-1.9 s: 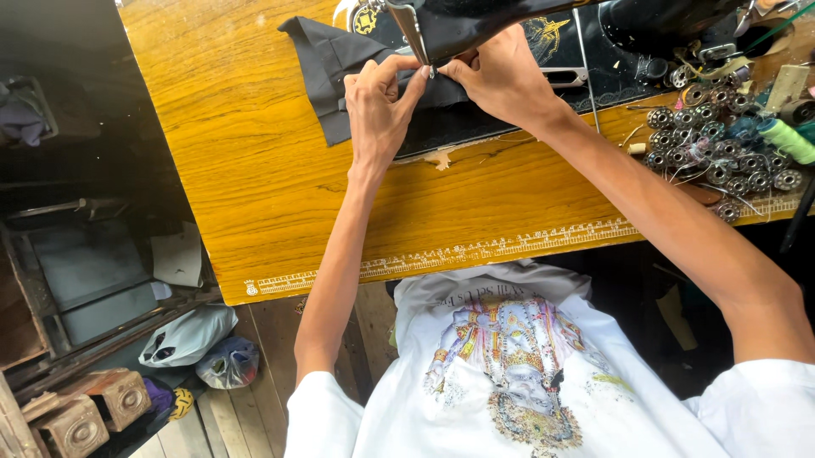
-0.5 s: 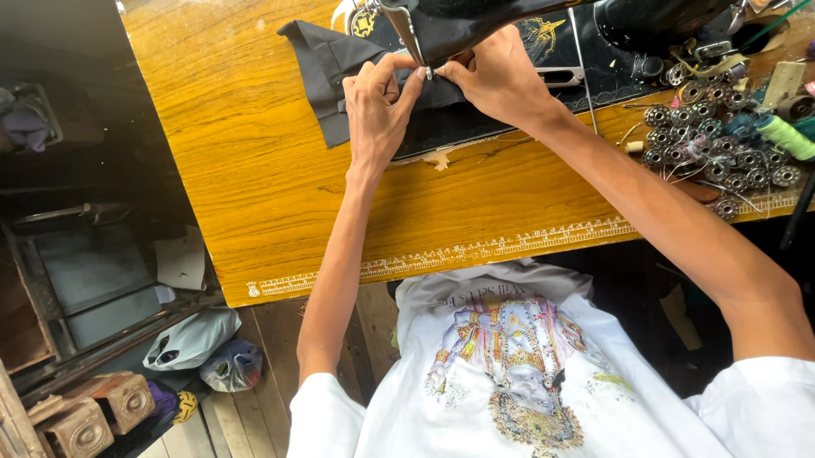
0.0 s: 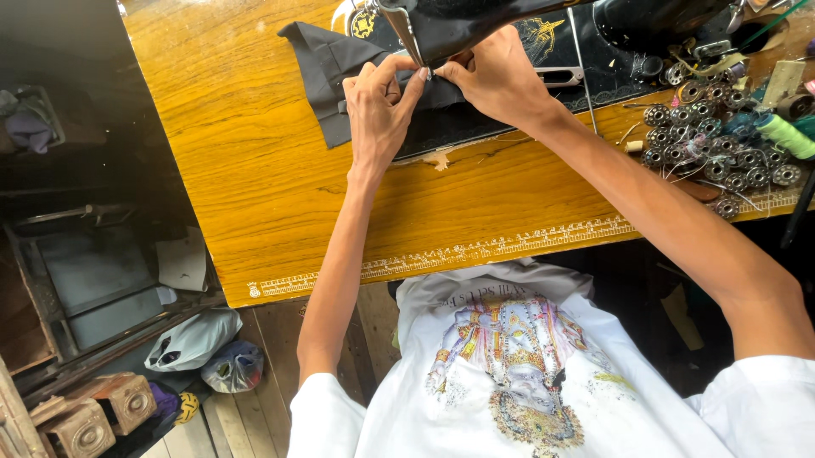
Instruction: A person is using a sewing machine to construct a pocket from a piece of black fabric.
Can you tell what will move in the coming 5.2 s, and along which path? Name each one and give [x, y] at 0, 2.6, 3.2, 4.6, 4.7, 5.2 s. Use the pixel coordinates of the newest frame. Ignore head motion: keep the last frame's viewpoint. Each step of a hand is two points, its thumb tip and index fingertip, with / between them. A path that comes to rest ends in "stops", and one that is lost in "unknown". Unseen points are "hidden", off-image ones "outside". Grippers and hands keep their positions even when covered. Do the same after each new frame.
left hand: [423, 72]/[422, 76] [436, 150]/[412, 102] [440, 153]/[413, 97] [446, 161]/[412, 97] [446, 162]/[412, 96] [438, 162]/[408, 96]
right hand: [440, 65]/[459, 79] outside [721, 7]/[685, 50] [715, 11]/[672, 47] [710, 23]/[648, 86] [430, 118]/[426, 94]

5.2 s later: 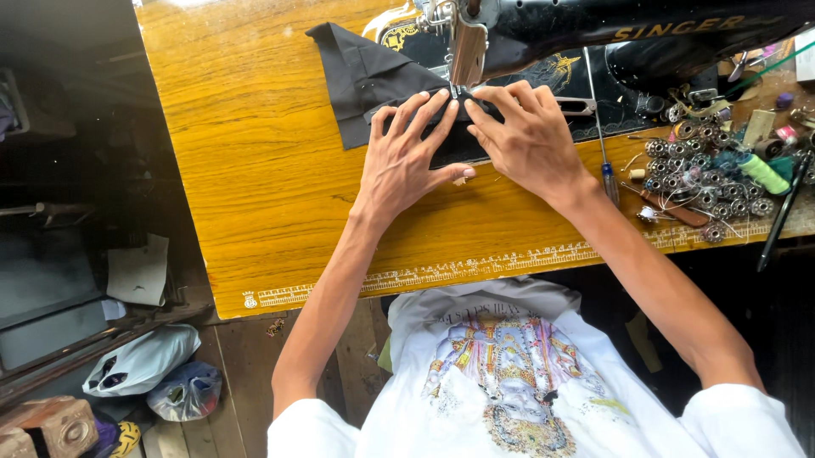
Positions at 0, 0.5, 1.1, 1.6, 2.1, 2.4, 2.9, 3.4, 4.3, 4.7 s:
black fabric piece: [374, 81] [374, 77] [373, 68] [368, 60] [366, 61] [365, 64] [366, 66] [359, 68] [347, 74] [347, 83]
left hand: [476, 169]/[453, 104] [470, 159]/[451, 104] [465, 150]/[451, 99] [467, 146]/[450, 92] [468, 148]/[452, 91] [468, 148]/[453, 88] [469, 153]/[453, 91] [467, 147]/[450, 85] [459, 105]/[436, 59] [458, 105]/[434, 62]
right hand: [470, 127]/[470, 104] [471, 124]/[470, 100] [653, 85]/[666, 129] [745, 48]/[719, 77] [743, 52]/[703, 87] [745, 56]/[721, 97] [732, 60]/[730, 81] [515, 66]/[498, 68] [487, 109]/[489, 79] [533, 129]/[536, 87]

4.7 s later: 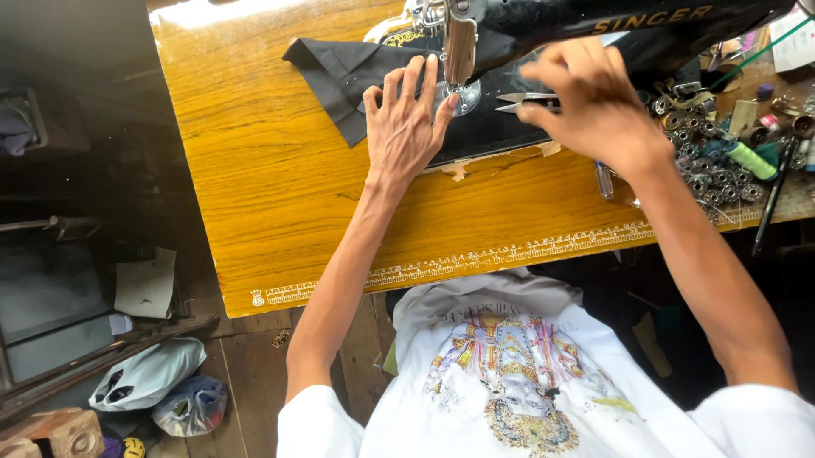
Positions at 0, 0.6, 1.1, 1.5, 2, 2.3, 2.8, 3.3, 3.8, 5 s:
black fabric piece: [350, 80] [335, 116] [337, 140] [337, 144] [342, 165] [388, 211] [481, 239] [494, 236] [498, 230] [509, 238]
metal thread snips: [532, 103] [535, 109] [456, 122] [449, 108] [498, 134] [522, 146] [530, 142] stops
left hand: [455, 98]/[431, 59] [420, 75]/[409, 85] [411, 82]/[407, 84] [410, 86]/[405, 85] [418, 161]/[405, 114] [411, 161]/[412, 159] [456, 201]/[464, 209] [466, 192]/[470, 211] [468, 191]/[476, 204] [500, 228]/[506, 230]
right hand: [527, 119]/[529, 79] [546, 109]/[554, 113] [459, 112]/[456, 141] [450, 94]/[448, 114] [493, 141]/[510, 141] [510, 156]/[526, 124] [484, 189]/[478, 190] [498, 213]/[500, 220] [505, 213]/[505, 208] [513, 220]/[506, 178]

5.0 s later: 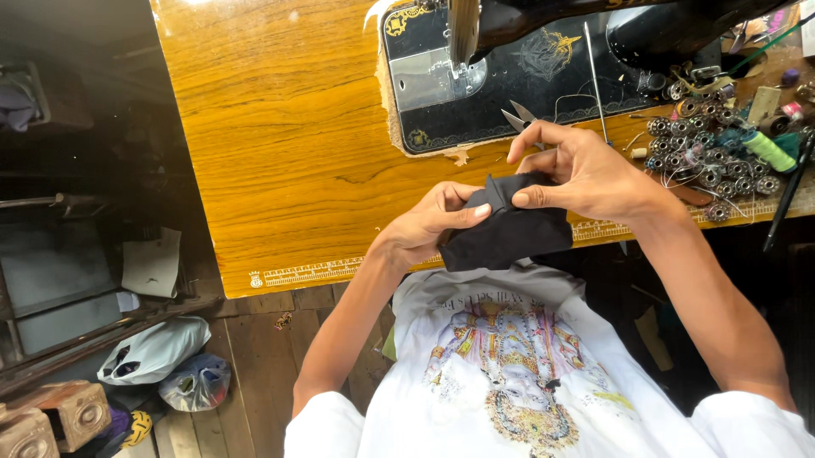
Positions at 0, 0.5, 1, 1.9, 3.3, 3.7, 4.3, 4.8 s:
black fabric piece: [507, 226] [510, 228] [506, 226] [507, 225] [497, 211] [496, 210] [490, 215] [474, 198]
left hand: [497, 216]/[504, 218] [496, 221]/[509, 214] [494, 213]/[507, 209] [501, 219]/[510, 208] [471, 201]/[462, 173] [476, 196]/[467, 163] [457, 180]/[466, 157] [436, 173]/[442, 166]
right hand: [512, 208]/[507, 164] [511, 201]/[508, 164] [510, 193]/[498, 165] [507, 200]/[499, 164] [502, 168]/[497, 168] [494, 169]/[488, 167] [492, 175]/[488, 167] [503, 189]/[503, 133]

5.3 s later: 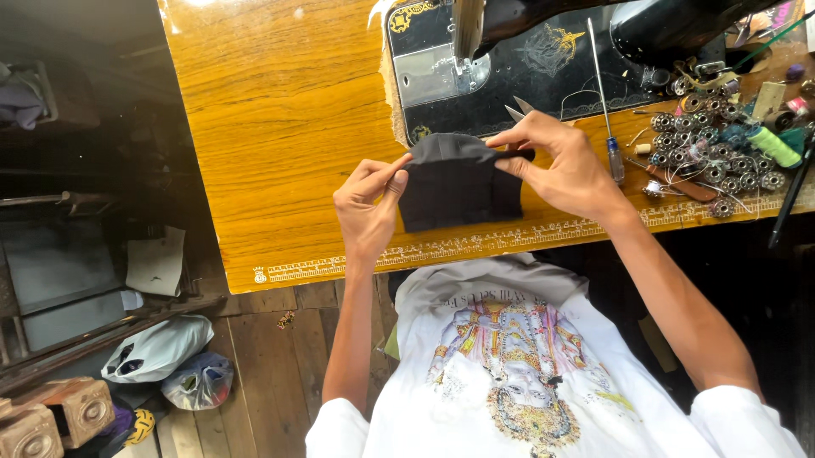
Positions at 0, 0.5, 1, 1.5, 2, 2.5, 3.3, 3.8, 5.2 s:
black fabric piece: [461, 182] [465, 185] [471, 180] [471, 180] [464, 192] [457, 182] [466, 204] [456, 199] [416, 167]
left hand: [404, 170]/[406, 155] [423, 159]/[419, 105] [460, 158]/[459, 145] [459, 168]/[452, 166] [456, 172]/[458, 174] [452, 201]/[464, 174] [440, 189]/[454, 191] [448, 192]/[458, 179] [446, 127]/[447, 129]
right hand: [493, 164]/[484, 141] [497, 154]/[491, 156] [486, 175]/[493, 101] [473, 162]/[484, 95] [468, 168]/[473, 134] [467, 186]/[469, 139] [467, 171]/[457, 157] [466, 173]/[461, 164] [462, 64]/[466, 77]

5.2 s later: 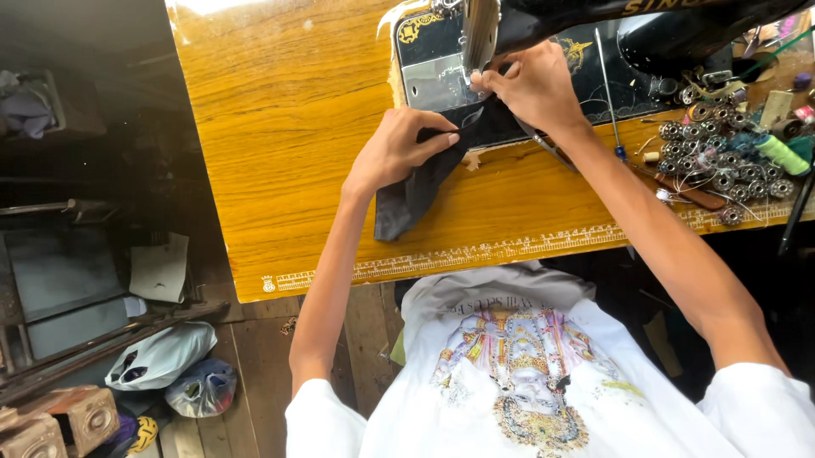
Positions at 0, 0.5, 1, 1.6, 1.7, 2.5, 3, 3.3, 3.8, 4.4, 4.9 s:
black fabric piece: [427, 176] [427, 143] [432, 161] [417, 187] [421, 183] [451, 197] [448, 202] [437, 182] [435, 181] [441, 153] [429, 152]
left hand: [458, 136]/[458, 137] [452, 111]/[452, 30] [449, 117]/[463, 71] [455, 155]/[467, 106] [461, 155]/[472, 109] [471, 176]/[484, 129] [434, 193]/[457, 161] [436, 153]/[441, 144] [440, 161]/[444, 136] [442, 167]/[464, 158] [473, 165]/[472, 156]
right hand: [472, 73]/[476, 86] [485, 75]/[484, 95] [476, 73]/[475, 97] [501, 106]/[505, 83] [471, 152]/[463, 91] [484, 166]/[485, 121] [492, 181]/[480, 121] [486, 149]/[475, 112] [478, 144]/[477, 107] [480, 139]/[479, 110] [491, 151]/[485, 144]

